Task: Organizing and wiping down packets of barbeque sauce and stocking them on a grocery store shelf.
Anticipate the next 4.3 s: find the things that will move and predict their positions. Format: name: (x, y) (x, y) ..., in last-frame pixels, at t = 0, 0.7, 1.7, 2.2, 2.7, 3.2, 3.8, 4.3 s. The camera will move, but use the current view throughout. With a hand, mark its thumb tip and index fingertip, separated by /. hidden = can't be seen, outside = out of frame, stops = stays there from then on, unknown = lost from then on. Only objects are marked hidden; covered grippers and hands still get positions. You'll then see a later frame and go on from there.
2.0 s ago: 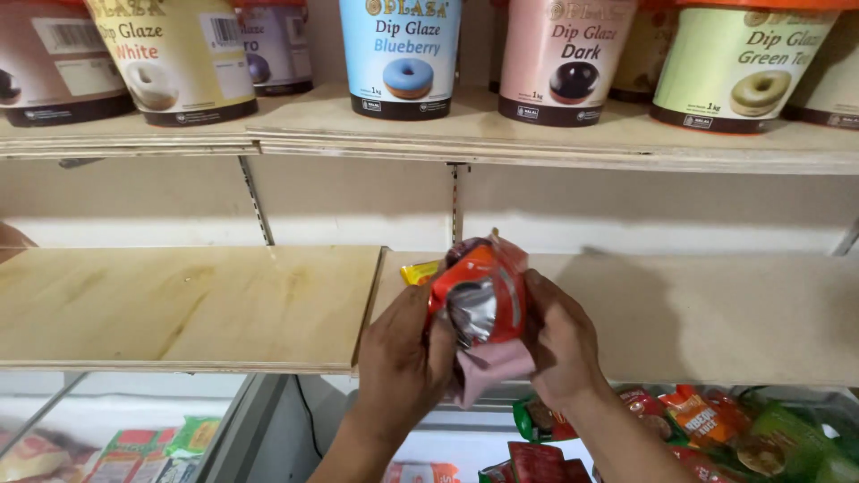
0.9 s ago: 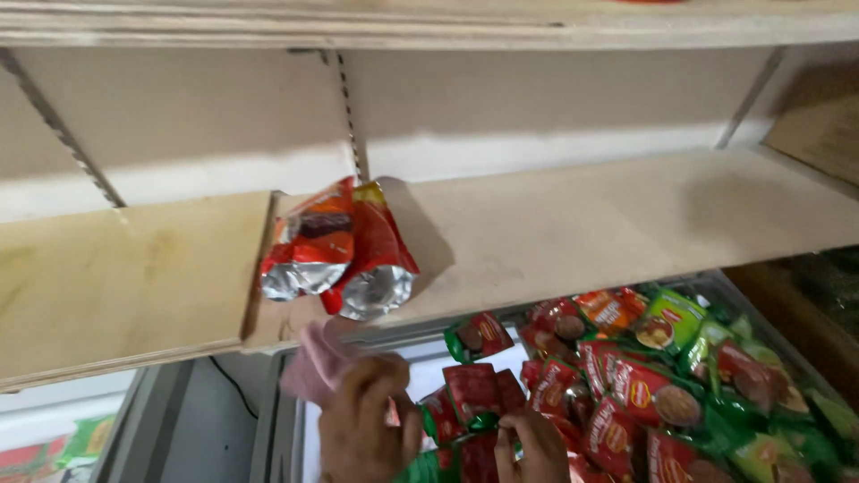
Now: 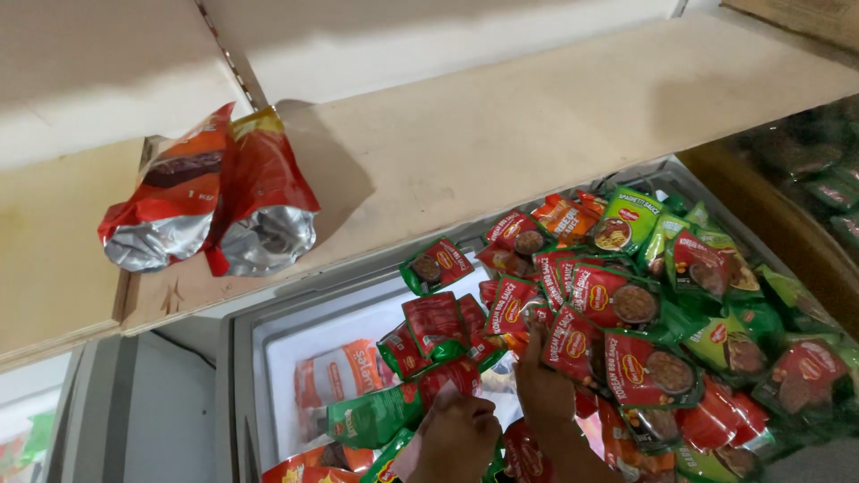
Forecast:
pink cloth: hidden (471, 471) (124, 280) (389, 379) (552, 439) (497, 421) hidden hidden
orange sauce pouch with yellow top: hidden (488, 341) (82, 163) (96, 182) hidden hidden hidden hidden
left hand: (489, 415)/(489, 407) (502, 402)/(463, 363) (45, 180)/(105, 184) (103, 231)/(106, 240) (559, 368)/(530, 358) (487, 344)/(477, 352) (584, 456)/(569, 418) (549, 401)/(526, 378)
right hand: (516, 357)/(537, 322) (516, 359)/(515, 360) (323, 230)/(326, 173) (435, 315)/(441, 280) (589, 394)/(625, 345) (563, 396)/(605, 344) (609, 443)/(618, 405) (645, 397)/(695, 391)

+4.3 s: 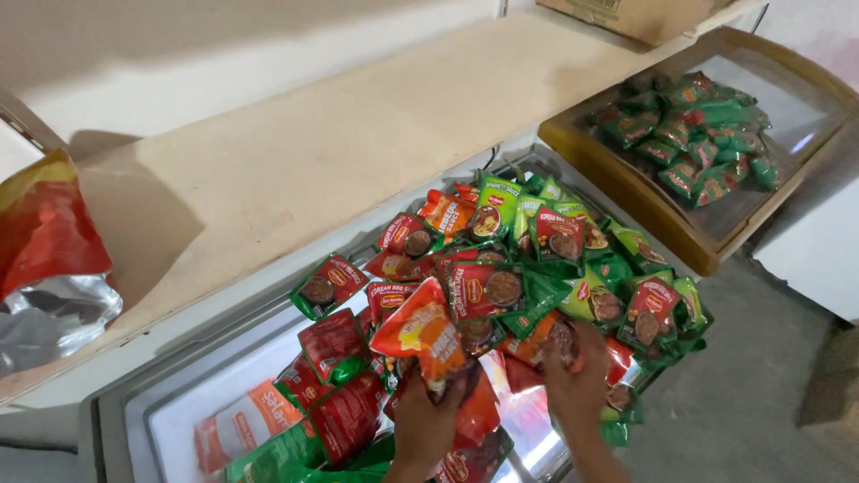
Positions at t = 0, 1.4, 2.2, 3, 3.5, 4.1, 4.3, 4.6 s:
small orange barbeque sauce pouch: (423, 335) (415, 342) (369, 349) (377, 366) (373, 367) (358, 314) (314, 295) outside
orange sauce pouch with yellow top: hidden (479, 383) (437, 373) (445, 391) (444, 392) (443, 359) (428, 341) (177, 312)
pair of orange barbeque sauce pouches: hidden (558, 340) (549, 316) (533, 343) (527, 353) (562, 338) (592, 304) (489, 230)
left hand: (465, 383)/(443, 365) (453, 388)/(461, 385) (411, 381)/(416, 370) (423, 391)/(428, 387) (421, 393)/(425, 391) (403, 391)/(406, 371) (366, 407)/(374, 367) (88, 404)/(129, 324)
right hand: (550, 352)/(588, 335) (527, 395)/(563, 333) (559, 336)/(566, 315) (539, 358)/(542, 333) (533, 368)/(540, 350) (605, 372)/(611, 358) (650, 340)/(660, 334) (565, 262)/(562, 253)

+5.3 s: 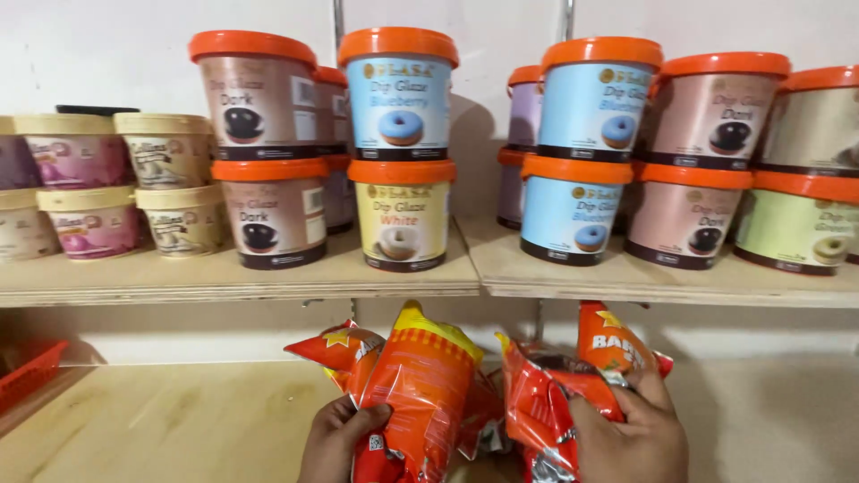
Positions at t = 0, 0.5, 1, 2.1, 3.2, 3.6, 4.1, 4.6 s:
pink cloth: hidden (323, 463) (299, 463) outside outside outside outside hidden
small orange barbeque sauce pouch: (342, 360) (293, 359) (283, 365) hidden hidden hidden hidden hidden
orange sauce pouch with yellow top: (416, 396) (348, 391) (343, 393) hidden hidden hidden hidden hidden
pair of orange barbeque sauce pouches: (570, 382) (418, 356) (406, 375) hidden hidden hidden hidden hidden
left hand: (380, 407)/(389, 396) (328, 375)/(336, 376) (325, 371)/(298, 391) outside outside outside outside outside
right hand: (572, 394)/(574, 362) (401, 375)/(413, 354) (387, 390)/(407, 343) outside outside outside outside outside

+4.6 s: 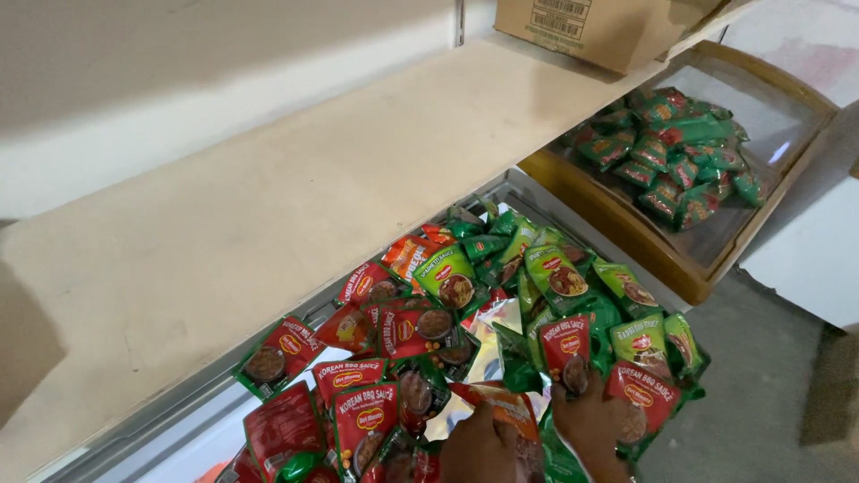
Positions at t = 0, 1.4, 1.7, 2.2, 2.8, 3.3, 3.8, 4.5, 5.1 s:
pink cloth: hidden hidden hidden hidden hidden hidden (430, 442) (426, 420) (421, 450)
small orange barbeque sauce pouch: (503, 423) (398, 391) (408, 392) (402, 383) (398, 370) (394, 399) (358, 362) (354, 344) (339, 368)
orange barbeque sauce pouch: hidden hidden hidden (496, 321) (499, 401) (468, 429) (433, 355) (427, 332) (413, 343)
left hand: (503, 421)/(485, 414) (391, 413)/(387, 421) (398, 403)/(392, 408) (409, 394)/(379, 368) (443, 428)/(430, 396) (430, 440)/(438, 402) (421, 384)/(408, 366) (424, 360)/(417, 354) (407, 364)/(398, 364)
right hand: (555, 386)/(590, 368) (494, 342)/(502, 317) (501, 347)/(498, 333) (481, 319)/(480, 327) (482, 424)/(481, 439) (469, 458)/(480, 482) (497, 306)/(494, 308) (491, 300)/(486, 301) (499, 341)/(495, 352)

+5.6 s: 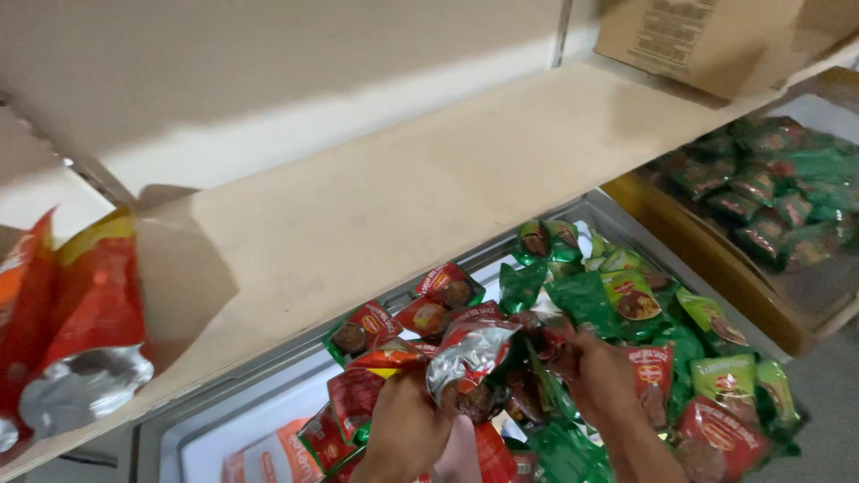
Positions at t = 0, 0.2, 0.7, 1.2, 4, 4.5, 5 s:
pink cloth: (459, 453) (444, 463) outside outside outside outside outside
small orange barbeque sauce pouch: (389, 358) (371, 373) (319, 404) outside outside outside outside
orange barbeque sauce pouch: (472, 349) (467, 365) (428, 440) outside outside stops
orange barbeque sauce pouch: (550, 338) (549, 329) (543, 386) (363, 411) outside stops
left hand: (448, 381)/(443, 378) (439, 401)/(435, 379) outside/(383, 463) outside outside outside outside
right hand: (569, 330)/(558, 333) (588, 346)/(584, 352) (544, 451)/(548, 478) outside unknown

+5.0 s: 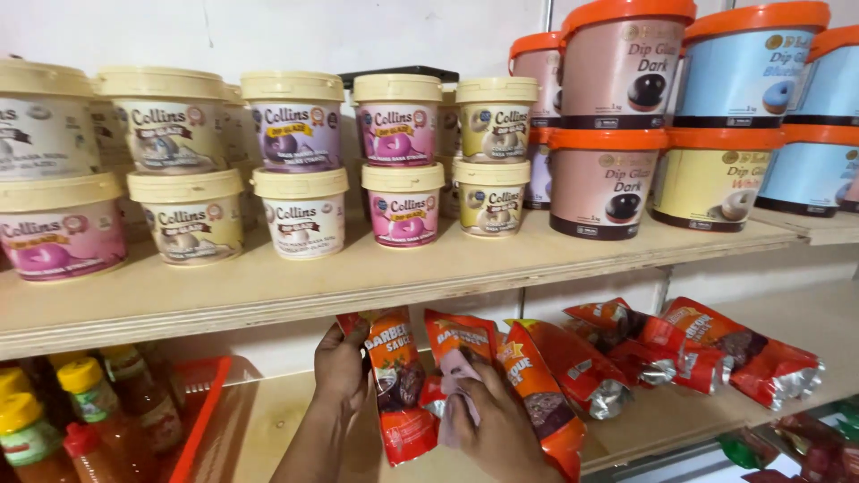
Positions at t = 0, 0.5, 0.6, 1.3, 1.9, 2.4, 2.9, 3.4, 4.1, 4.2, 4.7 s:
pink cloth: (456, 389) (386, 357) (366, 356) (384, 432) (243, 394) (335, 358) (397, 333) (335, 412) (293, 388) (297, 387) (300, 387)
small orange barbeque sauce pouch: (396, 382) (325, 391) (311, 397) (312, 395) (312, 366) (318, 391) (317, 393) (291, 380) (258, 372) (261, 369) (269, 371)
left hand: (363, 322)/(367, 312) (300, 325)/(312, 324) (269, 327)/(281, 321) (310, 467)/(313, 412) (337, 458)/(319, 400) (334, 464)/(325, 402) (326, 466)/(321, 405) (301, 448)/(286, 386) (243, 334)/(235, 326) (240, 326)/(240, 324) (250, 316)/(241, 310)
right hand: (455, 404)/(458, 384) (381, 313)/(374, 316) (353, 314)/(357, 305) (369, 384)/(372, 374) (290, 448)/(251, 428) (413, 304)/(397, 309) (409, 297)/(396, 293) (302, 430)/(320, 389) (278, 372)/(288, 343) (280, 374)/(289, 346) (291, 381)/(291, 364)

